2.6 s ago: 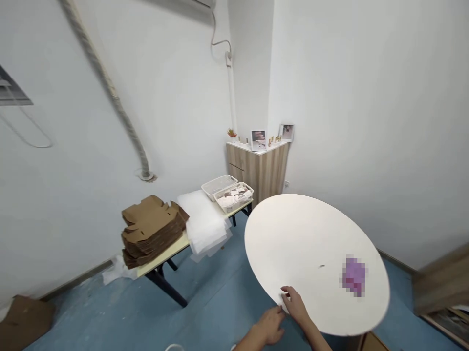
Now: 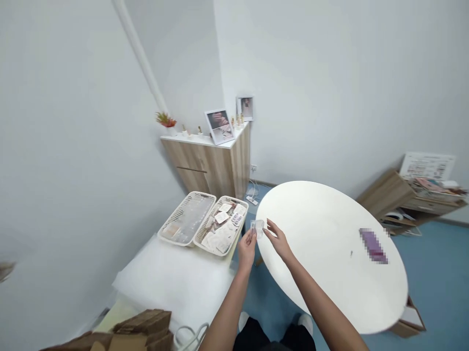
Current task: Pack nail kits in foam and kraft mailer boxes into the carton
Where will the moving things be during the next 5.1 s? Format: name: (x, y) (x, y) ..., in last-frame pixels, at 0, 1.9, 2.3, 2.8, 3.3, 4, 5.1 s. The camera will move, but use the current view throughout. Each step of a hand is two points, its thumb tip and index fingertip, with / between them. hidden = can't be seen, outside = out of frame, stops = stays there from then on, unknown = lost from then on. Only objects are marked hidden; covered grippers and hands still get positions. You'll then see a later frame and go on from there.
clear plastic hinged case: (257, 228) (337, 253) (333, 248) (321, 248) (319, 236) stops
left hand: (257, 233)/(255, 227) (334, 248)/(326, 243) (315, 238)/(318, 238) (310, 246)/(302, 239) (315, 270)/(315, 255) (300, 245)/(299, 236) (238, 264)/(229, 248)
right hand: (264, 229)/(266, 218) (346, 255)/(335, 243) (347, 245)/(337, 246) (334, 245)/(330, 249) (325, 271)/(319, 256) (312, 243)/(308, 237) (230, 238)/(228, 241)

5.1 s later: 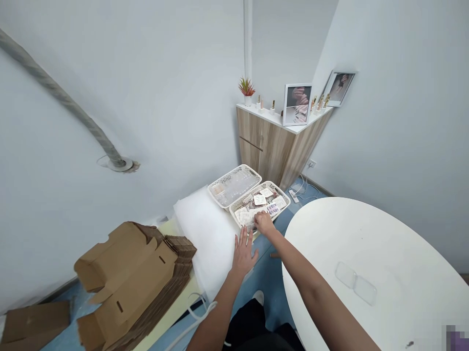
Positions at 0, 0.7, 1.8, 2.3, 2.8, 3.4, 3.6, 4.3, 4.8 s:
purple press-on nail card: (251, 217) (329, 243) (346, 270) (346, 270) (346, 281) (352, 288) (358, 288) stops
left hand: (255, 248)/(253, 230) (297, 260)/(301, 246) (333, 286)/(346, 274) (344, 288)/(353, 273) (340, 300)/(343, 277) (333, 298)/(348, 282) (328, 301)/(349, 295) (328, 297)/(340, 285) (275, 273)/(279, 264)
right hand: (257, 222)/(255, 223) (338, 249)/(332, 246) (366, 294)/(368, 281) (365, 301)/(369, 289) (370, 294)/(371, 284) (356, 302)/(348, 288) (344, 310)/(342, 292) (345, 309)/(346, 288) (337, 288)/(334, 272)

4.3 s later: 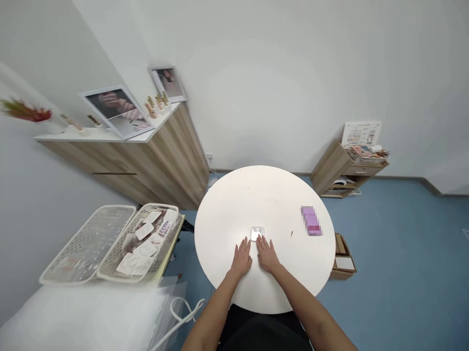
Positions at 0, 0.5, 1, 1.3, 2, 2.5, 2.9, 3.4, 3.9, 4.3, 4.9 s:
clear plastic hinged case: (257, 234) (257, 234) (257, 234) (257, 234) (257, 234) (257, 234) (257, 234) (257, 234) (257, 227) (262, 222) (243, 247)
purple press-on nail card: (257, 234) (257, 234) (257, 234) (257, 234) (257, 234) (257, 234) (257, 234) (257, 234) (260, 227) (262, 222) hidden
white foam sheet: (84, 318) (84, 318) (84, 318) outside (146, 323) (222, 268) (228, 272) (233, 258) (237, 229) stops
left hand: (246, 259)/(251, 241) (194, 289)/(196, 276) outside/(121, 347) outside/(123, 347) (193, 305)/(187, 284) (249, 274)/(241, 259) (251, 274)/(242, 259) (246, 272)/(242, 248) (246, 265)/(245, 240) (249, 253)/(254, 231) (241, 268)/(240, 257)
right hand: (260, 254)/(256, 239) (249, 246)/(245, 235) (174, 306)/(164, 302) (146, 329)/(131, 325) (202, 269)/(197, 273) (261, 254)/(256, 257) (265, 269)/(255, 264) (257, 264)/(250, 259) (261, 234)/(258, 220) (264, 228)/(263, 214) (249, 253)/(242, 239)

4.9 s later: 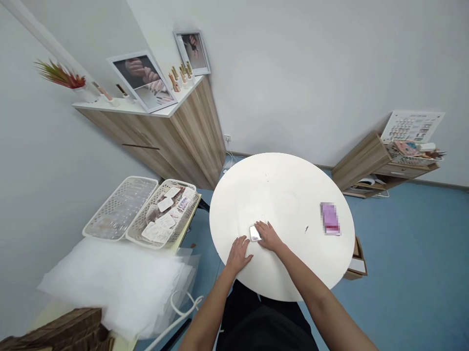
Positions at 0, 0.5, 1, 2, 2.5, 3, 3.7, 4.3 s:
white foam sheet: (254, 219) (260, 231) (257, 232) (261, 230) (259, 241) (257, 229) (262, 225) (265, 232)
left hand: (251, 252)/(251, 242) (244, 254)/(251, 252) (241, 243)/(243, 245) (251, 245)/(259, 233) (253, 251)/(258, 246) (252, 232)/(252, 230) (254, 246)/(260, 232) (257, 248)/(261, 238)
right hand: (260, 239)/(254, 225) (274, 253)/(269, 249) (272, 238)/(272, 241) (263, 243)/(257, 235) (266, 247)/(262, 246) (263, 232)/(261, 230) (260, 247)/(257, 232) (268, 249)/(265, 236)

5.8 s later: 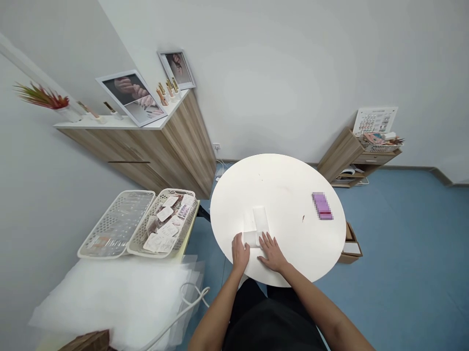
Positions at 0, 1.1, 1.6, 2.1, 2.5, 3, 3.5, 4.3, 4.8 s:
white foam sheet: (254, 227) (262, 225) (261, 224) (259, 217) (256, 218) (255, 219) (261, 207) (269, 207) (269, 207)
left hand: (246, 245)/(244, 233) (261, 253)/(269, 242) (259, 246)/(266, 235) (256, 221)/(259, 216) (254, 223)/(256, 216) (254, 232)/(258, 222) (259, 215)/(263, 208) (190, 295)/(189, 284) outside
right hand: (260, 255)/(258, 237) (274, 251)/(265, 239) (270, 242)/(264, 238) (265, 220)/(260, 216) (266, 222)/(261, 217) (266, 226)/(258, 218) (271, 214)/(263, 207) (213, 248)/(207, 244) outside

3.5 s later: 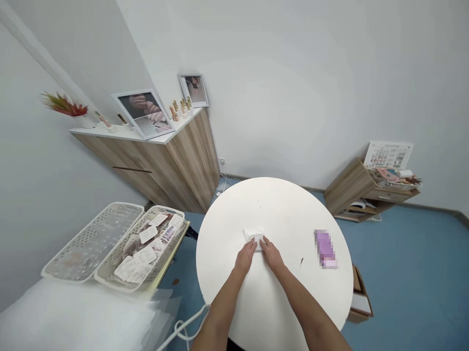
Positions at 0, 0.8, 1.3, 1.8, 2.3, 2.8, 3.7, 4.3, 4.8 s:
white foam sheet: (255, 240) (264, 241) stops
flat kraft mailer box: hidden outside outside outside outside hidden (245, 281) (251, 286) (249, 281)
left hand: (252, 250)/(257, 241) outside/(151, 340) outside outside outside outside (229, 339)/(223, 317) (248, 338)/(247, 313) (251, 318)/(257, 312)
right hand: (265, 250)/(257, 240) (191, 289)/(185, 282) outside outside outside outside (260, 299)/(250, 297) (266, 323)/(261, 324) (261, 313)/(258, 314)

